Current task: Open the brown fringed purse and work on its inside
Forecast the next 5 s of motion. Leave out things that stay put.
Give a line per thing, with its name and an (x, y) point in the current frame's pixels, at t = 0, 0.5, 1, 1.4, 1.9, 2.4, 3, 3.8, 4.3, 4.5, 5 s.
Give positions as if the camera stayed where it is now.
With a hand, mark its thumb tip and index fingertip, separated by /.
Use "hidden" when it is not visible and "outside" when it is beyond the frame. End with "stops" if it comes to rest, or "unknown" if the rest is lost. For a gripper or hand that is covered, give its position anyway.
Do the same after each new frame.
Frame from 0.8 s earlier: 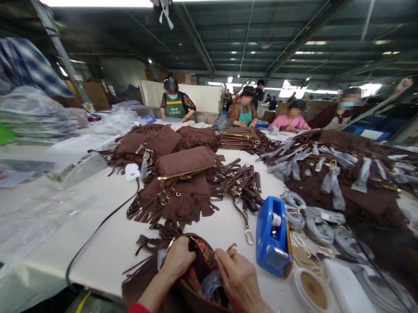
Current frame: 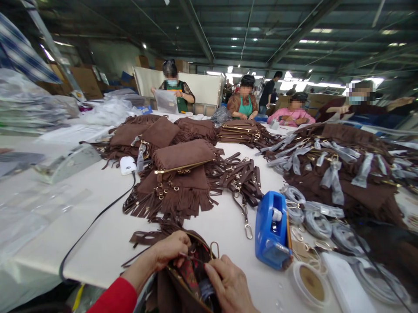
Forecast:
plastic-wrapped coiled strap with gold clasp: (207, 287) (209, 292) (208, 290) (208, 292) (215, 295) (214, 292) (214, 291) stops
left hand: (186, 255)/(189, 258) (187, 258)/(193, 257) (192, 255)/(191, 260) (191, 250)/(187, 253) (200, 241)/(194, 248) (198, 241)/(199, 243) (201, 246)/(203, 251) (200, 248)/(204, 254) (202, 248)/(204, 255) (203, 248)/(205, 256) (205, 250)/(207, 258)
right hand: (208, 265)/(207, 276) (215, 270)/(216, 285) (211, 266)/(212, 277) (217, 268)/(209, 262) (228, 265)/(221, 270) (209, 247)/(205, 247) (208, 244)/(208, 246) (208, 248)/(207, 251) (207, 251)/(207, 253) stops

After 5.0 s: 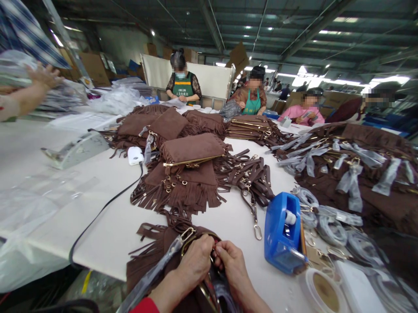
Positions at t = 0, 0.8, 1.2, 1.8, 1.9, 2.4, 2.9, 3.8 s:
brown fringed purse: (183, 278) (181, 278) (187, 274) (204, 269) (211, 257) (203, 252) (208, 260) (218, 259)
plastic-wrapped coiled strap with gold clasp: (221, 289) (220, 289) (224, 288) (224, 270) (222, 250) hidden hidden hidden
left hand: (212, 247)/(214, 255) (204, 246)/(212, 244) (173, 272)/(172, 262) unknown

